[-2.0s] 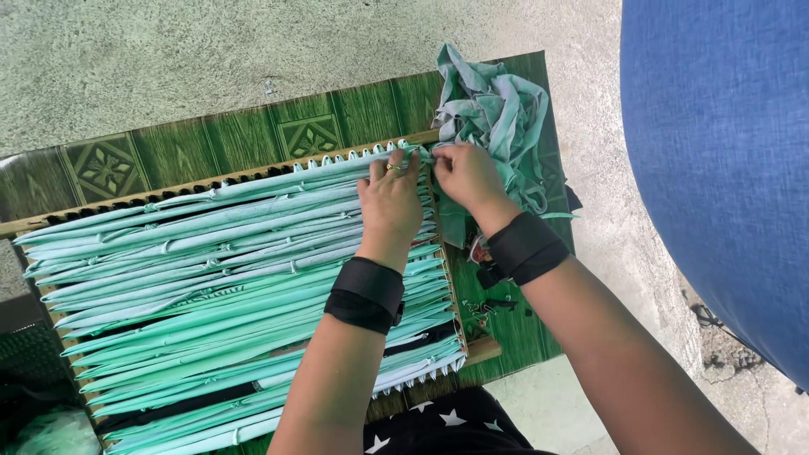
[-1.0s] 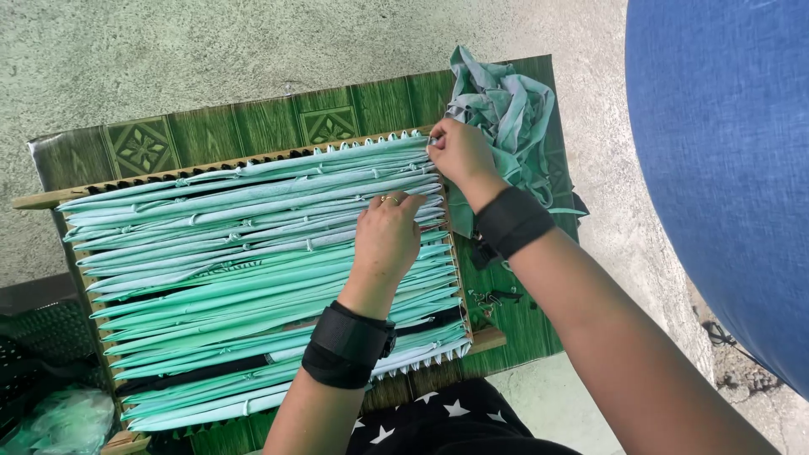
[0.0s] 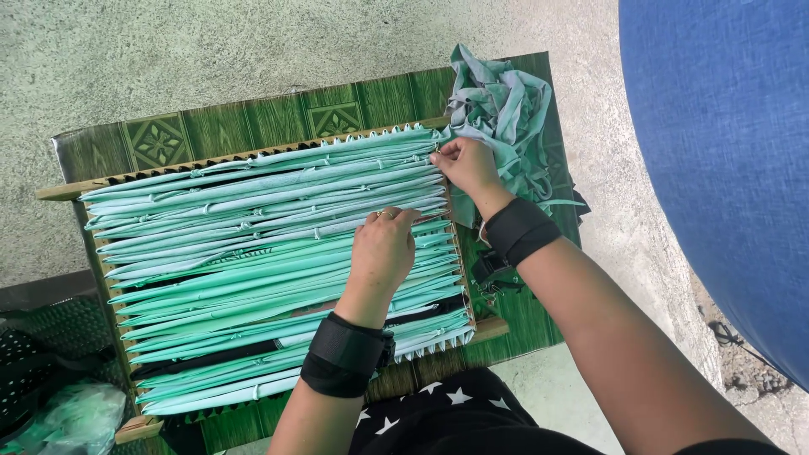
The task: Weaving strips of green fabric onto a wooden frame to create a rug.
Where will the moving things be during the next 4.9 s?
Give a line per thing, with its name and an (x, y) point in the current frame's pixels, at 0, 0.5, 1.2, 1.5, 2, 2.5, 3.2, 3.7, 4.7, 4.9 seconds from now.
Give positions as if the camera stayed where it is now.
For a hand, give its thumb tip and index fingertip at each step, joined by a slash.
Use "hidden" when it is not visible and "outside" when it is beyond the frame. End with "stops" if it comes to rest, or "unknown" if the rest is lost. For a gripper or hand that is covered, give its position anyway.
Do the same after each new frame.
thin rubber band: (435, 152) (438, 141) (440, 152) (432, 127) (433, 138) (428, 120) (439, 174) (444, 166) (445, 172) (443, 175)
left hand: (406, 234)/(415, 215) (411, 229)/(421, 212) (414, 237)/(423, 219) (413, 242)/(421, 220) (411, 247)/(418, 225) (410, 250)/(416, 228) (412, 257)/(417, 233) (417, 262)/(422, 240) (415, 269)/(418, 245) (415, 271)/(418, 247)
right hand: (433, 158)/(443, 155) (441, 143)/(446, 139) (447, 163)/(449, 162) (437, 129)/(439, 126) (444, 175)/(448, 176) (435, 126)/(436, 126) (450, 189)/(447, 178) (462, 205)/(445, 180) (447, 174)/(450, 176) (444, 175)/(452, 170)

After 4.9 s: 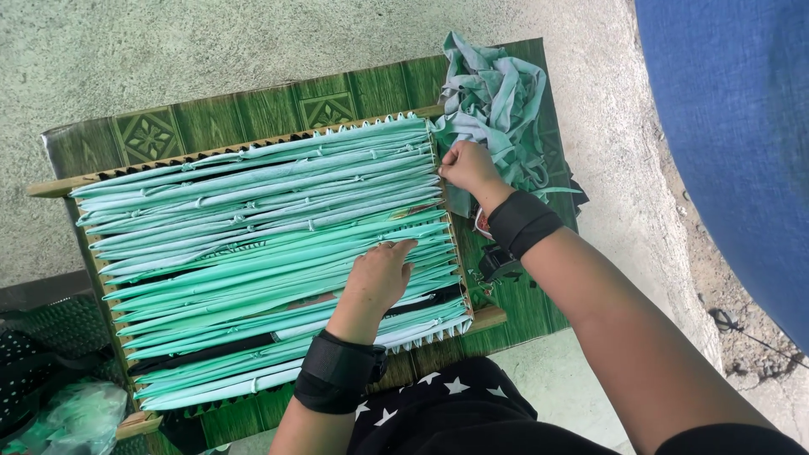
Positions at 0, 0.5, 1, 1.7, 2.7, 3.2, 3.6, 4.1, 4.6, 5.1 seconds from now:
thin rubber band: hidden hidden (482, 274) (458, 250) (445, 203) (444, 177) (449, 213) (454, 217) hidden hidden
left hand: (410, 265)/(412, 241) (417, 273)/(420, 250) (435, 282)/(440, 268) (458, 262)/(454, 252) (410, 249)/(406, 231) (406, 271)/(404, 238) (407, 275)/(404, 238) (404, 277)/(402, 237) (405, 276)/(401, 246) (443, 278)/(446, 262)
right hand: (440, 169)/(448, 164) (501, 270)/(498, 267) (488, 276)/(493, 274) (462, 253)/(461, 249) (448, 213)/(441, 199) (443, 185)/(453, 185) (459, 235)/(447, 215) (477, 220)/(467, 212) (490, 283)/(488, 272) (476, 255)/(477, 254)

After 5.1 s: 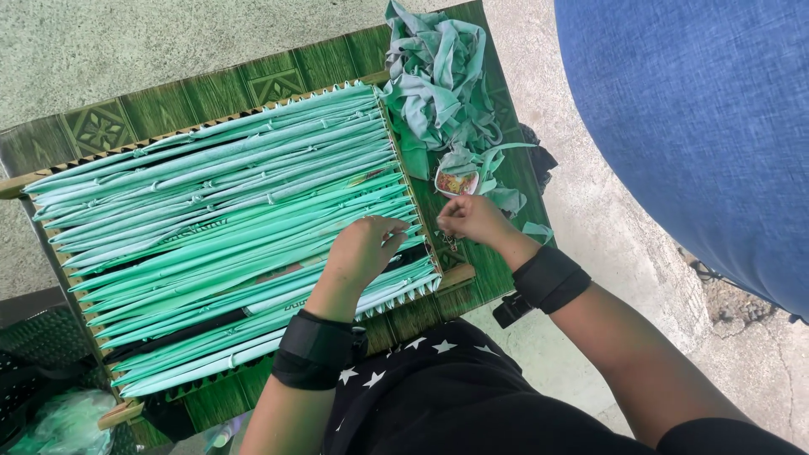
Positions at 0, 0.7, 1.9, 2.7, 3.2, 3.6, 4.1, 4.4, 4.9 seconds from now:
thin rubber band: hidden hidden (186, 322) (139, 382) (152, 372) (138, 369) (159, 358) (155, 362) (164, 357)
left hand: (405, 241)/(407, 226) (392, 245)/(394, 235) (186, 328)/(175, 324) (122, 377)/(121, 368) (153, 378)/(153, 371) (162, 368)/(161, 365) (162, 365)/(162, 364) stops
right hand: (440, 221)/(442, 220) (461, 253)/(444, 239) (193, 327)/(196, 320) (159, 379)/(149, 380) (166, 368)/(166, 370) (144, 383)/(117, 381) (161, 364)/(165, 359) (156, 367)/(153, 362) (167, 358)/(175, 352)

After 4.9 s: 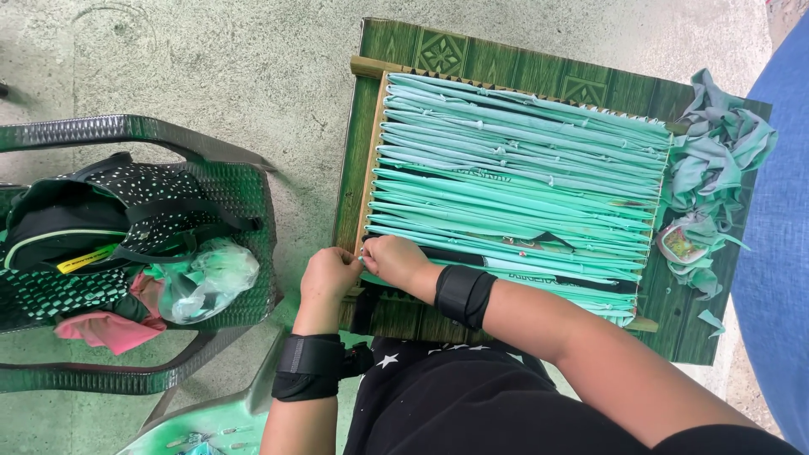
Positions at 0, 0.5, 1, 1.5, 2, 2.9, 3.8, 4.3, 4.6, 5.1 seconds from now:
thin rubber band: (359, 259) (360, 259) (368, 257) (361, 262) (360, 252) (362, 235) hidden hidden hidden hidden
thin rubber band: hidden hidden hidden hidden hidden hidden (518, 242) (531, 244) (531, 244) (484, 223)
left hand: (359, 263)/(352, 265) (357, 264)/(353, 264) (369, 262)/(360, 259) (352, 257)/(349, 259) (357, 265)/(355, 258) (357, 247)/(353, 241) (466, 218)/(462, 213) (523, 244)/(523, 246) (513, 244)/(514, 242) (488, 223)/(487, 226)
right hand: (365, 261)/(369, 260) (366, 263)/(369, 264) (382, 264)/(376, 263) (387, 274)/(371, 266) (379, 259)/(385, 260) (374, 229)/(362, 226) (549, 250)/(544, 244) (542, 254)/(542, 252) (548, 255)/(549, 251) (499, 229)/(496, 226)

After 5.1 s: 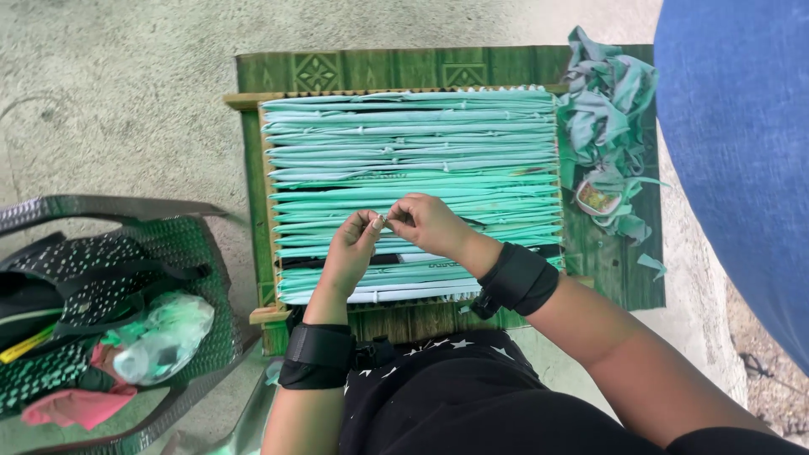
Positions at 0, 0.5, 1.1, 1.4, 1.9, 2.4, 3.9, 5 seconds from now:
thin rubber band: (382, 221) (310, 232) (277, 242) (273, 246) (275, 242) (275, 232) hidden hidden
thin rubber band: hidden hidden hidden hidden hidden hidden (441, 225) (376, 242)
left hand: (381, 220)/(384, 223) (306, 237)/(309, 234) (263, 249)/(266, 242) (265, 247)/(264, 244) (275, 244)/(276, 245) (272, 239)/(271, 239) (302, 227)/(305, 222) (375, 245)/(376, 240)
right hand: (388, 223)/(390, 221) (312, 232)/(310, 228) (272, 244)/(276, 243) (269, 247)/(272, 245) (268, 245)/(270, 241) (279, 225)/(277, 222) (447, 220)/(444, 216) (380, 240)/(380, 226)

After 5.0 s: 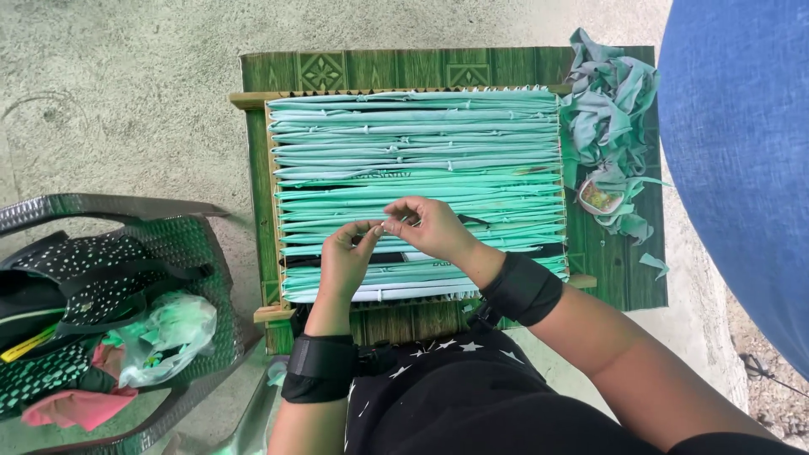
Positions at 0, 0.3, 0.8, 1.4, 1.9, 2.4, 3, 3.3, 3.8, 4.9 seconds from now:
thin rubber band: (383, 226) (373, 224) (337, 208) (284, 185) (262, 146) (264, 135) (268, 118) (263, 115) (257, 159) (263, 105)
left hand: (382, 229)/(382, 225) (369, 221)/(367, 221) (332, 211)/(329, 212) (284, 189)/(287, 192) (268, 180)/(260, 155) (270, 160)/(267, 138) (272, 155)/(265, 119) (252, 161)/(242, 142) (260, 204)/(255, 186) (268, 201)/(263, 181)
right hand: (388, 223)/(386, 209) (379, 219)/(379, 221) (345, 201)/(346, 206) (284, 163)/(267, 165) (269, 148)/(270, 149) (268, 137)/(276, 143) (274, 126)/(282, 133) (269, 119)/(270, 120) (256, 173)/(252, 166) (277, 139)/(276, 127)

